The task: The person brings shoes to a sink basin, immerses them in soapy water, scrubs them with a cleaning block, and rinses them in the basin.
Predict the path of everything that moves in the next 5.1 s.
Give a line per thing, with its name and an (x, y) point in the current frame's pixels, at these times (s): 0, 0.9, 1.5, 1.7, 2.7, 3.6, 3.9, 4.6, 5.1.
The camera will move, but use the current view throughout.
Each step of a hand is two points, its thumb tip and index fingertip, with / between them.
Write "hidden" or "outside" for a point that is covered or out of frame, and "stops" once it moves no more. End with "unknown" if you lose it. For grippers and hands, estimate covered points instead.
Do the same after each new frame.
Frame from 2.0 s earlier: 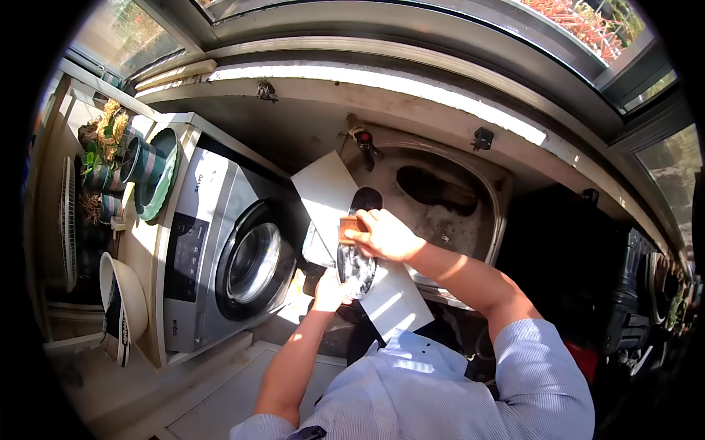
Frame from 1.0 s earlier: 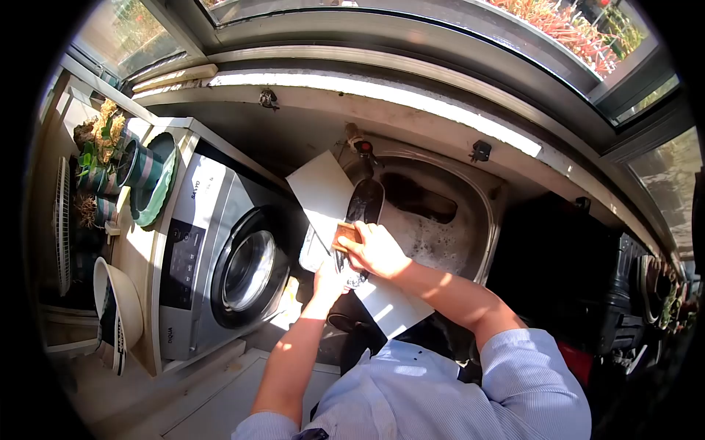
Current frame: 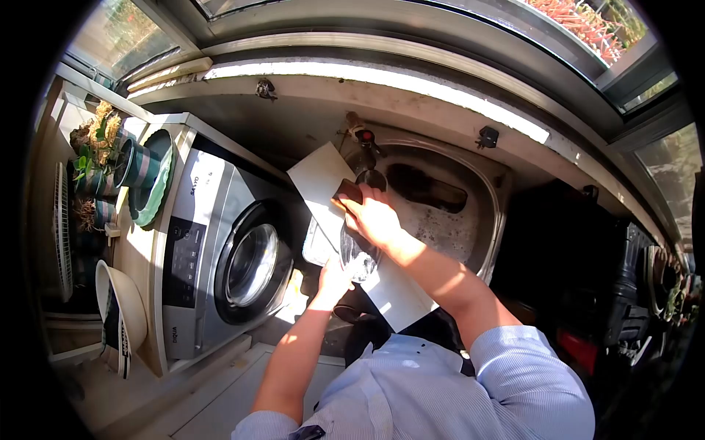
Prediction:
dark slip-on shoe with white sole: (362, 229) (369, 221) (366, 233) (366, 238) (371, 224) (368, 245) (370, 245) stops
wooden block scrub brush: (347, 195) (353, 250) (353, 213) (358, 198) (360, 257) (367, 189) (367, 212) (399, 241) (380, 224)
left hand: (356, 264)/(346, 263) (359, 267)/(352, 261) (360, 268)/(349, 268) (359, 271)/(351, 268) (360, 272)/(356, 270) (360, 276)/(353, 274) (365, 276)/(360, 275) (359, 286)/(353, 290) (362, 286)/(360, 291)
right hand: (349, 220)/(343, 201) (365, 266)/(352, 250) (355, 234)/(349, 216) (363, 232)/(352, 217) (365, 267)/(354, 253) (363, 207)/(360, 190) (368, 233)/(361, 214) (392, 257)/(391, 238) (376, 242)/(377, 223)

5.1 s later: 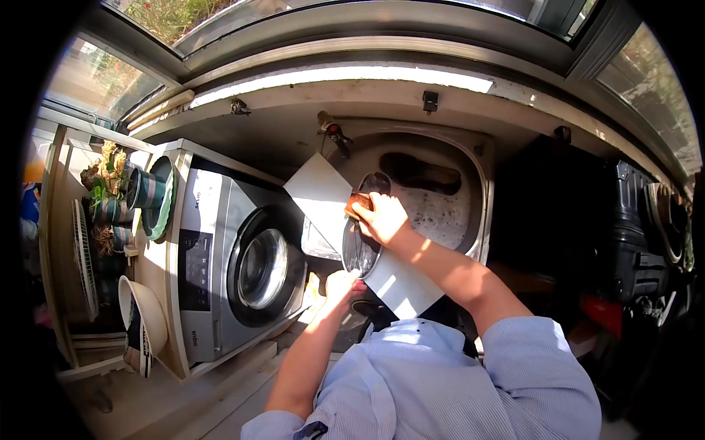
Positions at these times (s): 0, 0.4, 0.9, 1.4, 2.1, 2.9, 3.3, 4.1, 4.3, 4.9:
wooden block scrub brush: (358, 206) (403, 168) hidden hidden (425, 220) stops
left hand: (358, 270)/(357, 276) (343, 267)/(345, 268) (316, 224)/(318, 222) (324, 218)/(326, 218) (383, 247)/(354, 228) (364, 252)/(364, 250) (367, 259)/(364, 255) (363, 254)/(364, 253) (357, 249)/(344, 243) (379, 289)/(395, 263)
right hand: (360, 225)/(359, 207) (402, 189)/(407, 166) (406, 225)/(415, 198) (402, 242)/(414, 217) (401, 243)/(405, 238) (386, 258)/(391, 252) (374, 266)/(384, 252) (388, 266)/(383, 261) (412, 235)/(408, 229) (421, 233)/(432, 214)

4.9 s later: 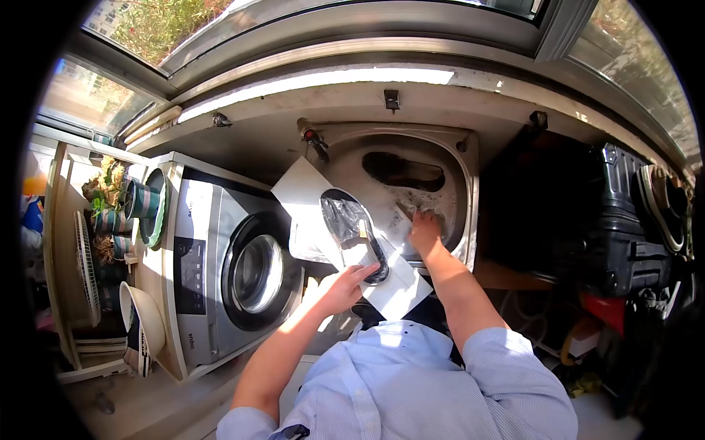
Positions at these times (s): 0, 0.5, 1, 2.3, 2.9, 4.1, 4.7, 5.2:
dark slip-on shoe with white sole: (354, 233) (355, 237) (344, 230) (336, 231) (388, 226) (356, 258) (354, 254) (342, 256)
long-handled wooden shoe brush: (420, 216) (391, 217) (363, 236) (327, 255) (389, 203) hidden hidden (332, 228)
left hand: (360, 289)/(375, 263) (344, 234)/(337, 228) (346, 235)/(339, 231) (315, 219)/(344, 216) (366, 212)/(399, 207) (343, 246)/(366, 240) (346, 248)/(370, 244) (299, 239)/(345, 222)
right hand: (408, 233)/(418, 213) (389, 234)/(394, 220) (362, 254)/(371, 248) (341, 291)/(340, 253) (401, 229)/(397, 216) (351, 260)/(350, 251) (350, 216)/(342, 200) (343, 251)/(321, 234)

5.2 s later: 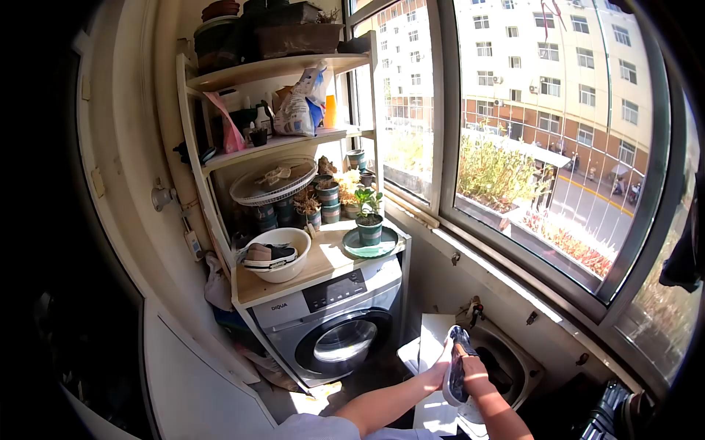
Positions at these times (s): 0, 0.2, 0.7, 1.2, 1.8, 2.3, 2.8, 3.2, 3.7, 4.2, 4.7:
dark slip-on shoe with white sole: (457, 364) (464, 360) (458, 361) (455, 348) (464, 360) (452, 360) (449, 343) (464, 343) (519, 341) (530, 344) (475, 347)
long-handled wooden shoe brush: (460, 351) (468, 345) (464, 346) (463, 342) (476, 350) (468, 355) (500, 382) (491, 404) (483, 388) (483, 391) hidden
left hand: (450, 339)/(474, 351) (458, 341)/(476, 352) (461, 348)/(471, 355) (463, 338)/(470, 343) (466, 351)/(475, 357) (459, 348)/(468, 356) (445, 327)/(462, 338) (466, 342)/(466, 344) (511, 352)/(513, 335) (521, 350)/(523, 335) (481, 340)/(480, 337)
right hand: (459, 363)/(457, 348) (458, 351)/(458, 340) (458, 360)/(460, 347) (461, 369)/(461, 353) (470, 353)/(471, 352) (466, 369)/(468, 352) (505, 382)/(504, 381) (494, 404)/(494, 405) (491, 392)/(489, 390) (494, 396)/(493, 394) (493, 373)/(478, 378)

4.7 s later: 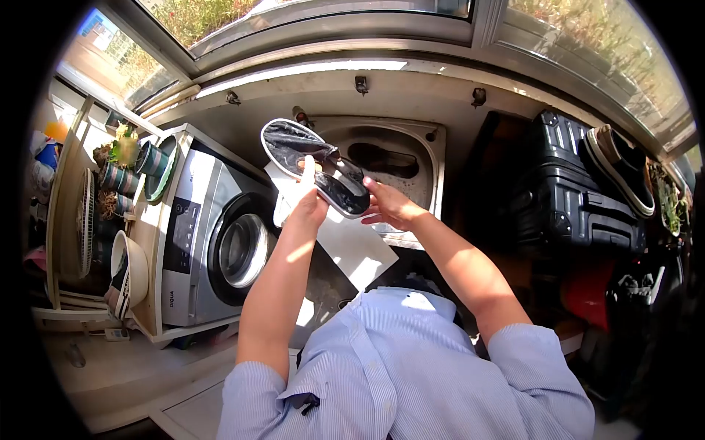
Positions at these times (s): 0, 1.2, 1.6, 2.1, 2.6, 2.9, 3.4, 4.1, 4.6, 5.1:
dark slip-on shoe with white sole: (316, 168) (400, 189) (403, 183) (409, 175) (313, 196) (274, 189) (274, 195) stops
dark slip-on shoe with white sole: (383, 161) (383, 161) (383, 161) (383, 161) (383, 161) (383, 161) (382, 159) (388, 156) (355, 157) (323, 182)
white rectangular board: (336, 227) (330, 221) (331, 214) stops
left hand: (312, 158)/(312, 154) (341, 248)/(341, 248) (353, 234)/(354, 242) (356, 231)/(354, 251) (322, 213)/(323, 215) (276, 206)/(277, 207) (256, 219)/(255, 217) (311, 214)/(311, 212) (334, 176)/(350, 183) (311, 173)/(333, 178)
right hand: (364, 181)/(355, 195) (429, 205)/(431, 204) (429, 200)/(432, 198) (434, 191)/(436, 188) (341, 210)/(346, 203) (382, 196)/(386, 192) (401, 178)/(401, 169) (387, 144)/(384, 151) (352, 158)/(354, 168) (343, 158)/(347, 163)

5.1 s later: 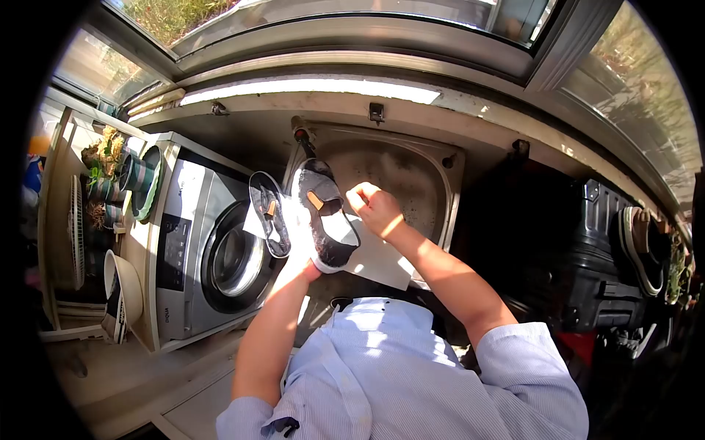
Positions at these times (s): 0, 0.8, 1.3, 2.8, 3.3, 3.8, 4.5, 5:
dark slip-on shoe with white sole: (324, 214) (328, 216) (328, 220) (341, 203) (343, 193) (373, 181) (364, 179) (369, 184)
left hand: (311, 208)/(336, 213) (319, 227)/(319, 235) (320, 249)/(317, 243) (321, 249)/(310, 236) (328, 226)/(333, 231) (337, 252)/(328, 249) (340, 257)/(321, 265) (341, 264)/(322, 249)
right hand: (348, 197)/(353, 199) (383, 225)/(386, 207) (391, 190)/(396, 178) (323, 234)/(323, 217) (367, 195)/(379, 184) (372, 200)/(374, 168) (369, 200)/(361, 175) (374, 197)/(362, 185)

